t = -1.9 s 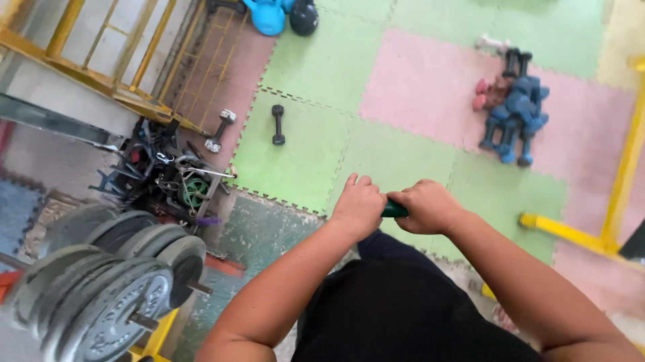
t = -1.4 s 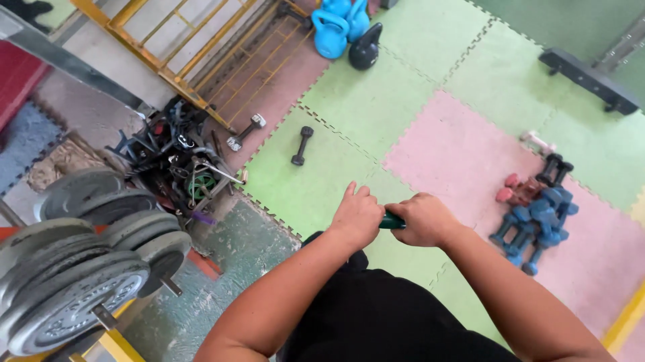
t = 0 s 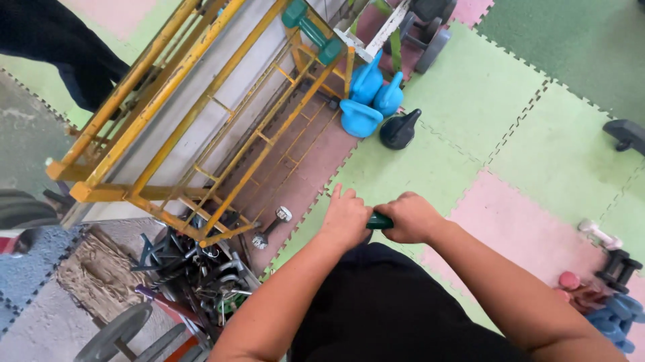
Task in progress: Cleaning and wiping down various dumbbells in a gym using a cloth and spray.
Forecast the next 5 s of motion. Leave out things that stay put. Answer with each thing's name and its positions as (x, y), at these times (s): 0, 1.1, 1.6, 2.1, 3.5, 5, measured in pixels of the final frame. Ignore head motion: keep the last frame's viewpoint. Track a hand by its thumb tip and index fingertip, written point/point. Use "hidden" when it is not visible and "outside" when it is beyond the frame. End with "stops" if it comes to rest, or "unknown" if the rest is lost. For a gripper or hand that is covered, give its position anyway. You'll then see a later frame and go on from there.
green dumbbell: (378, 220) (299, 72) (299, 48) (298, 49) hidden hidden
dumbbell with worn white ends and black handle: (272, 227) (272, 227) (272, 227) (272, 227) (272, 227) (286, 234)
left hand: (363, 228)/(363, 219) (288, 66)/(288, 69) (291, 46)/(297, 44) (296, 51)/(302, 36) (301, 247)/(293, 225) (282, 237)/(282, 236)
right hand: (387, 232)/(381, 221) (298, 85)/(304, 73) (300, 63)/(305, 48) (301, 64)/(306, 44) (302, 240)/(299, 224) (289, 237)/(286, 231)

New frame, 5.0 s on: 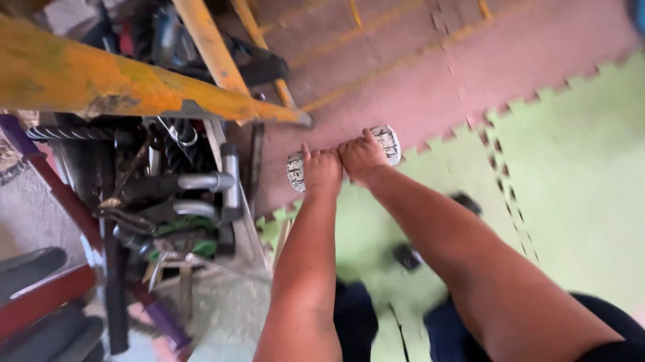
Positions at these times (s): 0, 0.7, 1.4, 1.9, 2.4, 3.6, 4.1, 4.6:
dumbbell with worn white ends and black handle: (343, 159) outside hidden hidden hidden outside outside outside
left hand: (333, 160)/(331, 158) outside unknown
right hand: (348, 168)/(346, 152) outside unknown

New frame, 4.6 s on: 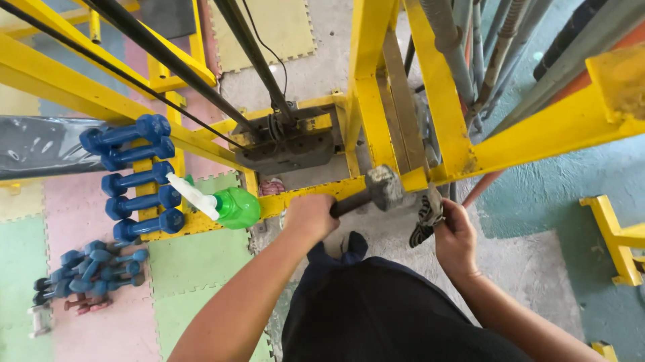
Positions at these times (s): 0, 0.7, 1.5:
dumbbell with worn white ends and black handle: (342, 206) (349, 180) hidden
black and white striped cloth: (427, 216) (401, 157) (365, 159)
left hand: (335, 225)/(330, 215) (335, 189)/(338, 180) (331, 223)/(316, 161)
right hand: (435, 218)/(438, 202) (396, 177)/(399, 155) (371, 173)/(367, 156)

